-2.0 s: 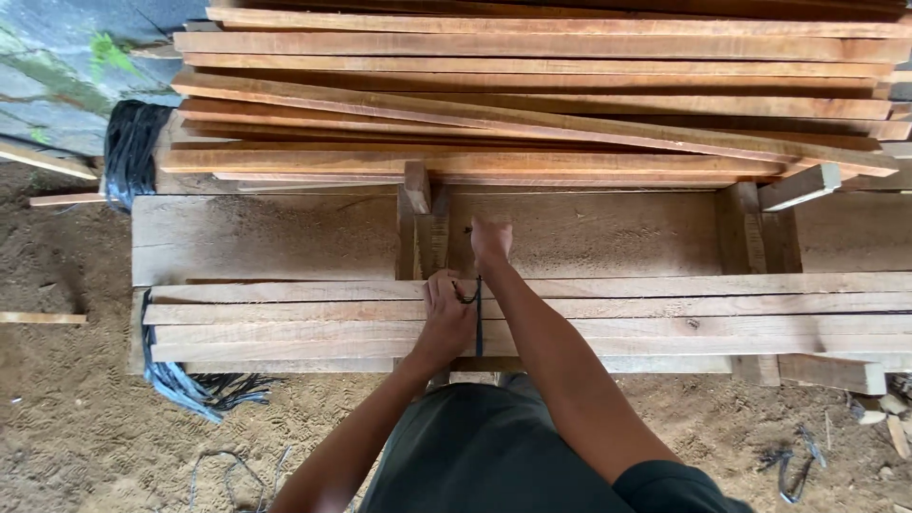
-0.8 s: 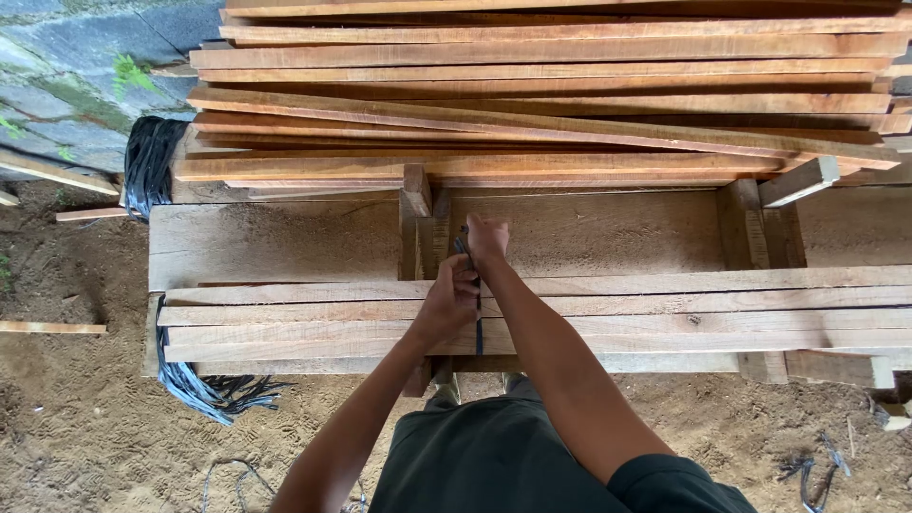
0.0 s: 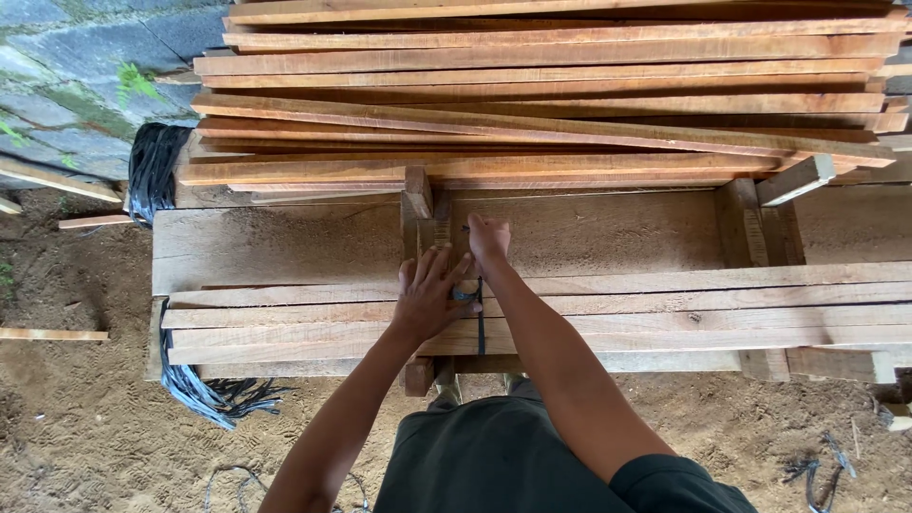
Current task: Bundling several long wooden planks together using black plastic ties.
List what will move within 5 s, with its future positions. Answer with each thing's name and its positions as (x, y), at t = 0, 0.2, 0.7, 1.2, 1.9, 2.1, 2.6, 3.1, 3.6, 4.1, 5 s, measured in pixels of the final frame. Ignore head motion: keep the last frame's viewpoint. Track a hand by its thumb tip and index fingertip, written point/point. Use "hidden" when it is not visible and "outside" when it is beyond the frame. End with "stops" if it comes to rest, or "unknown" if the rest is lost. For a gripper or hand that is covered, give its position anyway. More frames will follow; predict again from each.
left hand: (479, 308)/(467, 253) (469, 295)/(441, 231) (447, 256)/(461, 248) (460, 294)/(463, 294) (475, 272)/(475, 292) (474, 275)/(483, 274) (480, 275)/(475, 269) (457, 274)/(468, 293) (464, 286)/(464, 301) (464, 277)/(465, 307) (459, 275)/(468, 300)
right hand: (473, 220)/(480, 235) (476, 218)/(481, 233) (474, 219)/(482, 233) (473, 217)/(482, 233) (472, 217)/(479, 232) (474, 216)/(482, 233) (481, 218)/(489, 232) (473, 220)/(479, 229) (459, 242)/(467, 251) (482, 216)/(486, 233) (469, 224)/(470, 241)

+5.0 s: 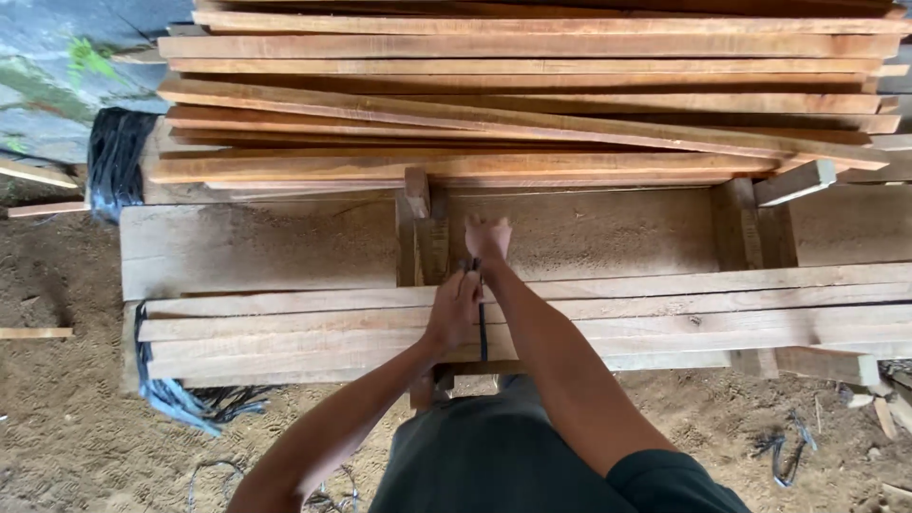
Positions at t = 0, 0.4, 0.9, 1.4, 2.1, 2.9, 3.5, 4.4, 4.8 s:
left hand: (471, 276)/(480, 302) (477, 289)/(479, 315) (470, 277)/(471, 302) (474, 277)/(473, 300) (466, 281)/(470, 304) (468, 277)/(474, 299) (471, 278)/(469, 301) (463, 242)/(472, 264) (471, 257)/(466, 284)
right hand: (473, 219)/(474, 238) (472, 223)/(477, 243) (462, 227)/(465, 241) (471, 217)/(467, 232) (458, 230)/(464, 245) (460, 224)/(466, 240) (480, 211)/(492, 227) (489, 306)/(481, 283) (484, 303)/(481, 280)

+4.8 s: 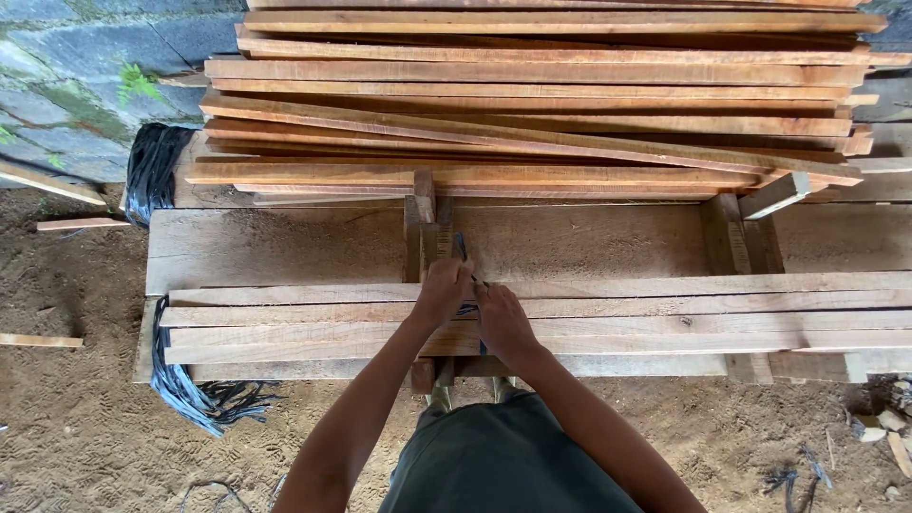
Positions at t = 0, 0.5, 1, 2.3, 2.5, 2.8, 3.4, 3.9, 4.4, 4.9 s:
left hand: (466, 257)/(461, 283) (487, 267)/(479, 272) (486, 272)/(483, 281) (477, 281)/(474, 287) (481, 279)/(477, 278) (480, 279)/(476, 277) (479, 281)/(476, 281) (479, 283)/(467, 278) stops
right hand: (479, 305)/(477, 284) (477, 304)/(475, 286) (500, 299)/(481, 280) (479, 280)/(480, 259) (501, 272)/(502, 258) (486, 277)/(487, 275) (487, 290)/(486, 278) (486, 292)/(484, 282) (484, 291)/(482, 279) (482, 285)/(487, 282)

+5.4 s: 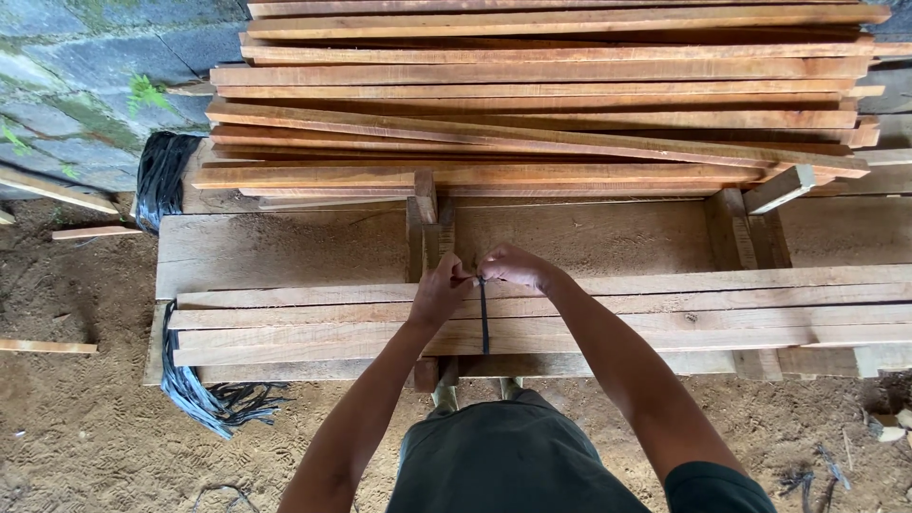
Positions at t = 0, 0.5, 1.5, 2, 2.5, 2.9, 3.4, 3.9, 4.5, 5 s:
bundle of long pale wooden planks: (587, 313) (587, 313) (587, 313) (587, 313) (587, 313) (587, 313) (580, 307) (564, 301) (553, 296) (528, 301)
left hand: (475, 282)/(462, 275) (479, 283)/(477, 279) (472, 282)/(470, 286) (468, 288)/(462, 299) (469, 284)/(471, 297) (404, 287)/(404, 276) (335, 272)/(326, 290) (327, 274)/(316, 256) (335, 335)/(315, 297) (259, 362)/(256, 323)
right hand: (482, 276)/(490, 278) (480, 275)/(484, 277) (479, 257)/(487, 261) (476, 253)/(480, 253) (479, 254)/(477, 252) (493, 249)/(505, 256) (488, 258)/(515, 286) (497, 265)/(506, 269) (475, 296)/(502, 268) (371, 326)/(392, 300)

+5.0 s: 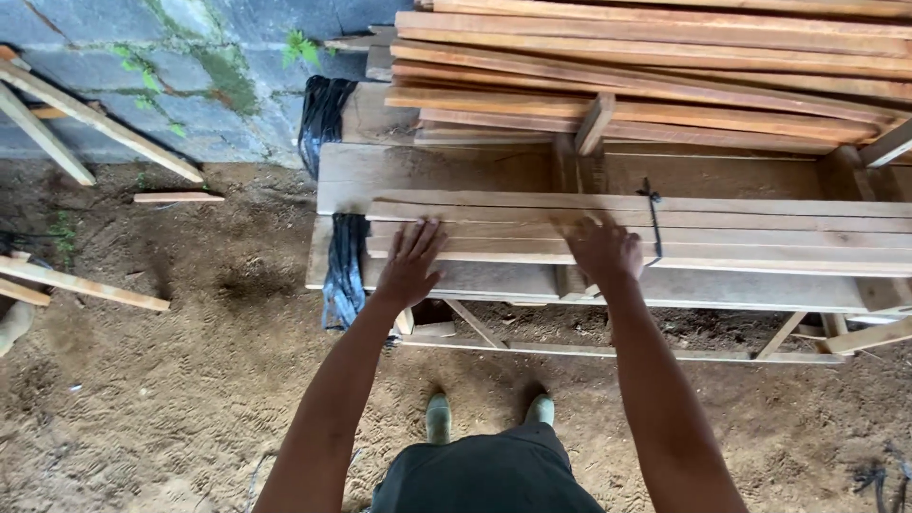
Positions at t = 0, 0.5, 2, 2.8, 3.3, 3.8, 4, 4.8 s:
bundle of long pale wooden planks: (691, 235) (685, 238) (708, 243) stops
black plastic tie: hidden hidden (470, 246) (694, 277) (751, 230) (810, 172) (822, 164) (838, 188)
left hand: (443, 276)/(448, 237) (382, 254)/(374, 253) (472, 245)/(475, 239) (689, 270)/(679, 268) (722, 211)/(717, 214) (807, 170)/(799, 171) (786, 152)/(783, 154) (833, 262)/(829, 193)
right hand: (568, 237)/(579, 220) (574, 231)/(595, 232) (574, 233)/(584, 233) (746, 312)/(734, 312) (854, 278)/(842, 279) (838, 185)/(833, 171) (850, 186)/(850, 173) (854, 194)/(849, 197)

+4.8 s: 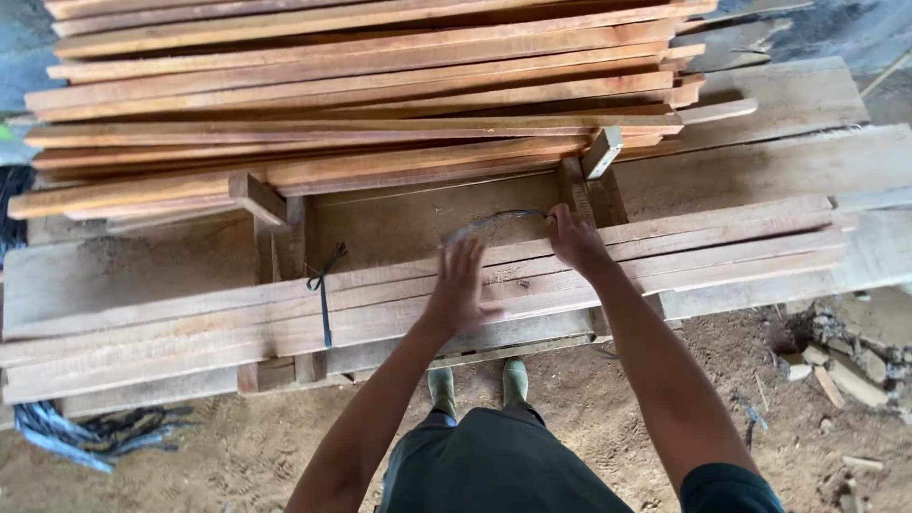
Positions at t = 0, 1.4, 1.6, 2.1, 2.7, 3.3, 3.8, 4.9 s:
black plastic tie: (539, 215) (537, 222) (574, 241) (594, 272) (586, 241) (582, 279) (593, 275) (564, 249)
left hand: (503, 314)/(485, 243) (506, 324)/(513, 279) (534, 356)/(543, 345) (553, 309)/(545, 302) (563, 308)/(555, 301) (567, 336)/(584, 323) (567, 333)/(570, 331) (565, 206)/(566, 223)
right hand: (549, 222)/(553, 221) (545, 226)/(544, 224) (548, 229)/(547, 228) (549, 230)/(547, 227) (552, 210)/(550, 210) (590, 280)/(583, 278) (620, 275)/(607, 272) (558, 218)/(557, 212)

